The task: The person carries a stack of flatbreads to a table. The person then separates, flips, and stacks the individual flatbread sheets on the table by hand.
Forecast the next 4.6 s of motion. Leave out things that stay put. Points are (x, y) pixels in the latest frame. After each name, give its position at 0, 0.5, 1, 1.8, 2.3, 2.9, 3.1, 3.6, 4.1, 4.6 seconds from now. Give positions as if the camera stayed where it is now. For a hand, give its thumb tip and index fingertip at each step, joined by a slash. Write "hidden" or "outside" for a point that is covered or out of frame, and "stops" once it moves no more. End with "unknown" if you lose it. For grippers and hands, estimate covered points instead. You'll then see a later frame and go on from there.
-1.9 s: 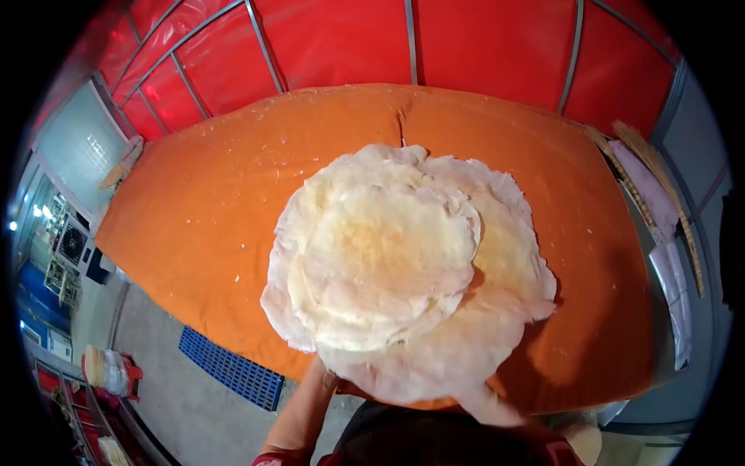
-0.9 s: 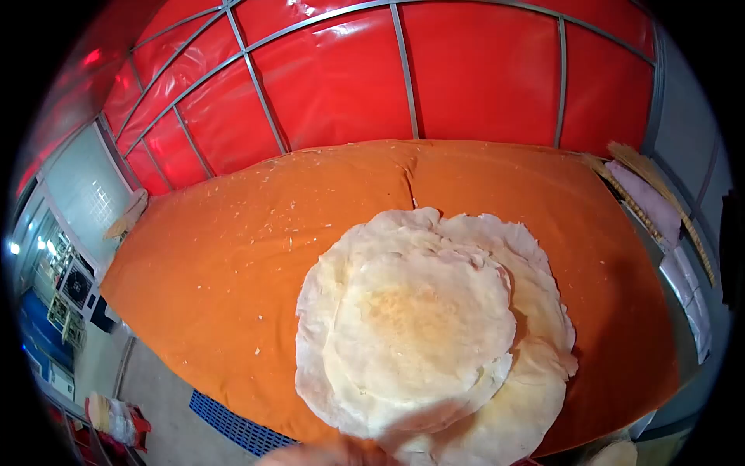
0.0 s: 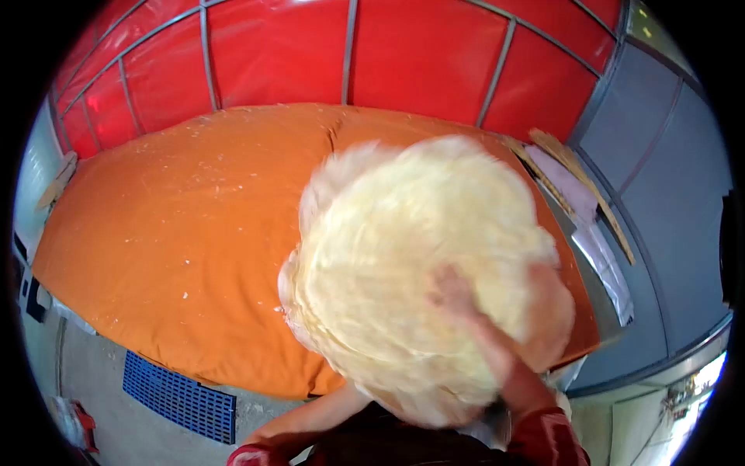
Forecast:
large stack of flatbreads: (425, 277) (410, 304) stops
batch of small round flatbreads: hidden hidden (417, 262) (380, 259) (380, 263) (386, 247) (415, 157) (431, 265) (433, 265) (486, 185)
left hand: (380, 355)/(403, 351) (354, 354)/(358, 342) (402, 315)/(393, 307) (324, 311)/(318, 309) (340, 342)/(336, 330) (355, 327)/(342, 322) (355, 327)/(343, 320) (350, 323)/(337, 310) stops
right hand: (428, 297)/(436, 269) (419, 344)/(427, 296) (414, 315)/(414, 308) (395, 323)/(386, 306) (377, 344)/(379, 314) (406, 283)/(407, 286) (462, 173)/(456, 176) (453, 313)/(445, 296) (461, 316)/(448, 298) (487, 226)/(490, 221)

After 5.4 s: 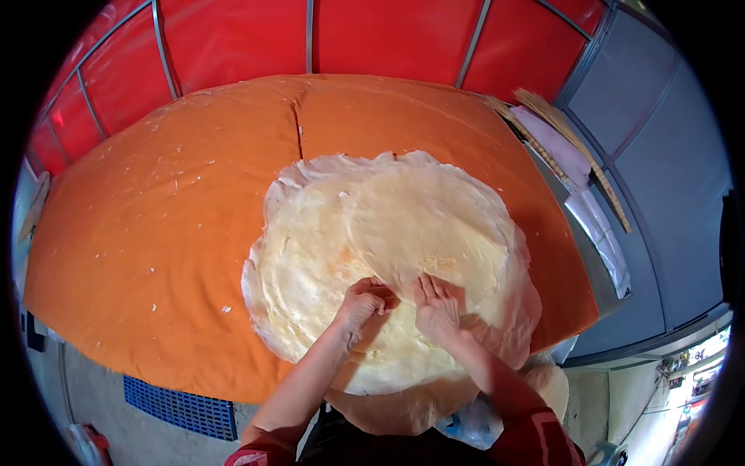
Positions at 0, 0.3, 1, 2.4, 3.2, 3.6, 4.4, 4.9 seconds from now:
batch of small round flatbreads: (421, 235) (417, 213) (356, 257) (412, 245) (465, 122) (368, 219) (442, 210) (430, 237)
left hand: (382, 313)/(387, 286) (353, 307)/(334, 280) (296, 314)/(295, 309) (385, 326)/(390, 310) (334, 274)/(336, 278) (328, 279)/(327, 265) (381, 314)/(376, 301) (394, 322)/(391, 301)
right hand: (419, 304)/(421, 279) (441, 253)/(443, 253) (382, 325)/(364, 300) (412, 318)/(409, 293) (495, 112)/(495, 111) (364, 297)/(361, 268) (453, 280)/(447, 272) (429, 305)/(431, 286)

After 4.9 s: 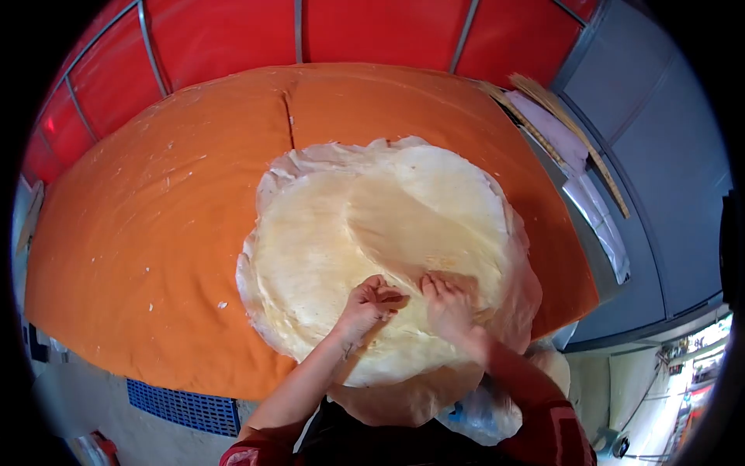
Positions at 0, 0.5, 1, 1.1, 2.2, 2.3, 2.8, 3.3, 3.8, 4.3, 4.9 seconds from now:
batch of small round flatbreads: (426, 224) (374, 138) (333, 250) (332, 246) (453, 208) (425, 234) (462, 172) (367, 226) (359, 220) (395, 127) (329, 314)
left hand: (392, 312)/(388, 290) (278, 302)/(261, 295) (295, 326)/(294, 292) (294, 324)/(291, 282) (358, 285)/(363, 287) (359, 282)/(372, 280) (308, 293)/(295, 287) (297, 279)/(315, 277) (305, 261)/(326, 257) (289, 262)/(328, 244) (207, 322)/(233, 304)
right hand: (427, 293)/(428, 273) (448, 198)/(445, 184) (332, 325)/(319, 295) (329, 315)/(328, 289) (466, 266)/(466, 253) (425, 314)/(427, 294) (506, 164)/(504, 147) (375, 294)/(367, 272) (366, 280)/(356, 250) (578, 87)/(564, 66) (433, 320)/(426, 305)

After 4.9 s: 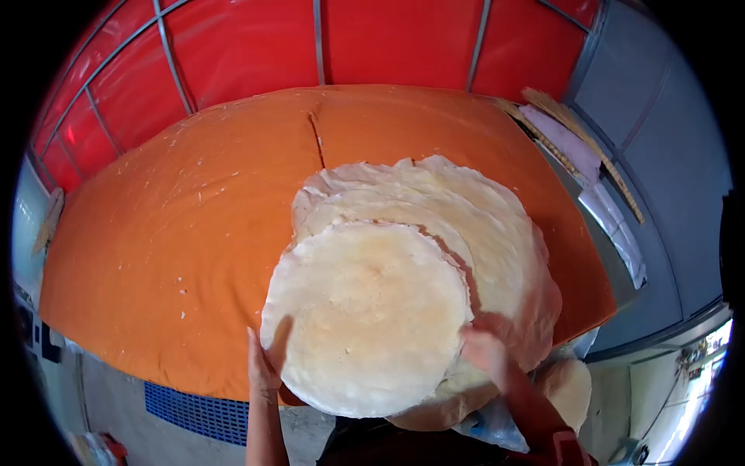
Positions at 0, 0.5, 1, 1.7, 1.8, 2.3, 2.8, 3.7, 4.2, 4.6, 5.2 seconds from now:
batch of small round flatbreads: (367, 319) (371, 310) (314, 317) (189, 294) stops
batch of small round flatbreads: hidden hidden hidden hidden hidden (390, 270) (463, 134) (444, 248) (401, 274) (390, 286) (397, 241)
left hand: (248, 327)/(273, 311) (307, 362)/(309, 347) (246, 348)/(233, 321) (145, 313)/(142, 322) (149, 314)/(148, 314) (225, 325)/(227, 313) (312, 319)/(304, 303) (323, 304)/(311, 288) (318, 325)/(317, 330) (318, 314)/(327, 308) (302, 297)/(296, 296)
right hand: (462, 324)/(456, 311) (455, 300)/(447, 279) (406, 305)/(409, 276) (234, 280)/(238, 268) (233, 283)/(242, 271) (376, 349)/(372, 325) (482, 149)/(468, 135) (479, 250)/(479, 238) (389, 338)/(379, 311) (367, 356)/(370, 339) (386, 311)/(379, 300)

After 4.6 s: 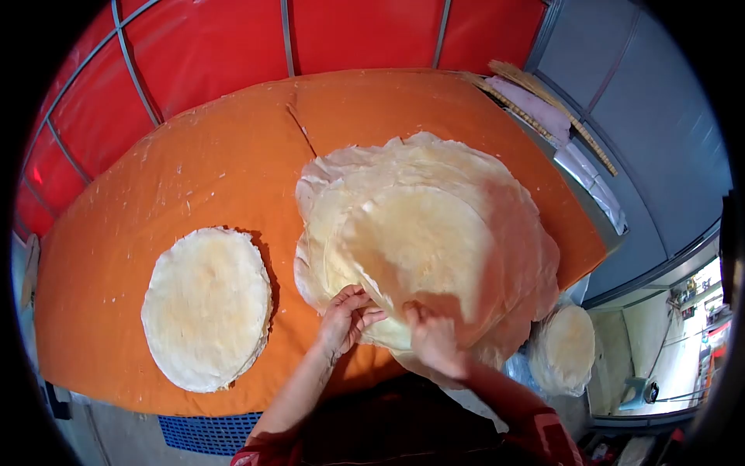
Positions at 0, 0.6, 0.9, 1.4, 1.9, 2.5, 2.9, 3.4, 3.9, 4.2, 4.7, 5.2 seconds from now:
batch of small round flatbreads: (421, 256) (425, 212) (424, 239) (416, 249) (480, 123) (457, 249) (504, 165) (435, 224) (483, 128) (460, 188) (471, 181) (407, 200)
left hand: (364, 295)/(369, 287) (329, 285)/(321, 286) (342, 297)/(340, 306) (346, 267)/(355, 267) (377, 286)/(373, 274) (410, 317)/(408, 298) (377, 282)/(370, 270) (376, 247)/(382, 246) (372, 256)/(374, 252) (382, 247)/(396, 251) (387, 256)/(383, 246) (315, 261)/(314, 263)
right hand: (412, 327)/(412, 310) (426, 279)/(417, 270) (425, 296)/(414, 282) (406, 315)/(406, 292) (514, 190)/(503, 177) (455, 314)/(453, 293) (547, 182)/(541, 177) (424, 277)/(425, 262) (533, 125)/(517, 127) (456, 247)/(453, 241) (500, 189)/(497, 176) (425, 238)/(427, 238)

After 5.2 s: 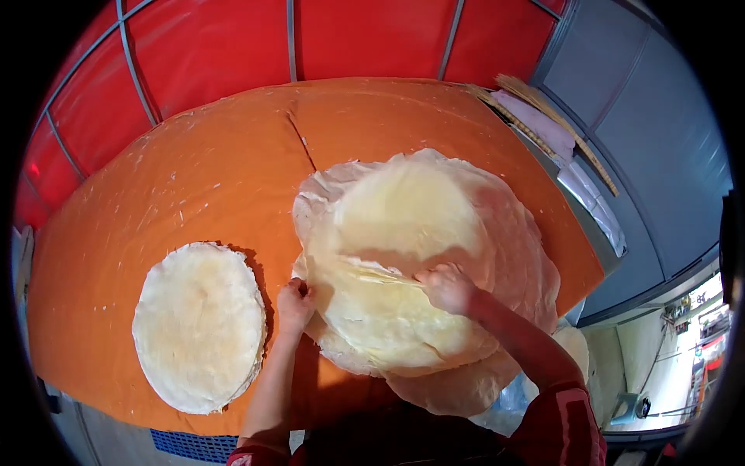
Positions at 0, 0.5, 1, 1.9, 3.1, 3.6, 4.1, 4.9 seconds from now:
batch of small round flatbreads: (412, 231) (386, 261) (375, 192) (380, 301) (170, 294) (188, 334) stops
left hand: (312, 287)/(311, 288) (292, 266)/(328, 266) (333, 262)/(379, 265) (322, 319)/(309, 305) (118, 336)/(97, 304) (161, 387)/(137, 379) (155, 376)/(138, 365) (159, 377)/(144, 366)
right hand: (428, 272)/(430, 271) (373, 325)/(375, 297) (415, 262)/(413, 251) (463, 291)/(457, 280) (261, 238)/(265, 215) (236, 274)/(238, 257) (235, 380)/(206, 345) (222, 387)/(206, 373)

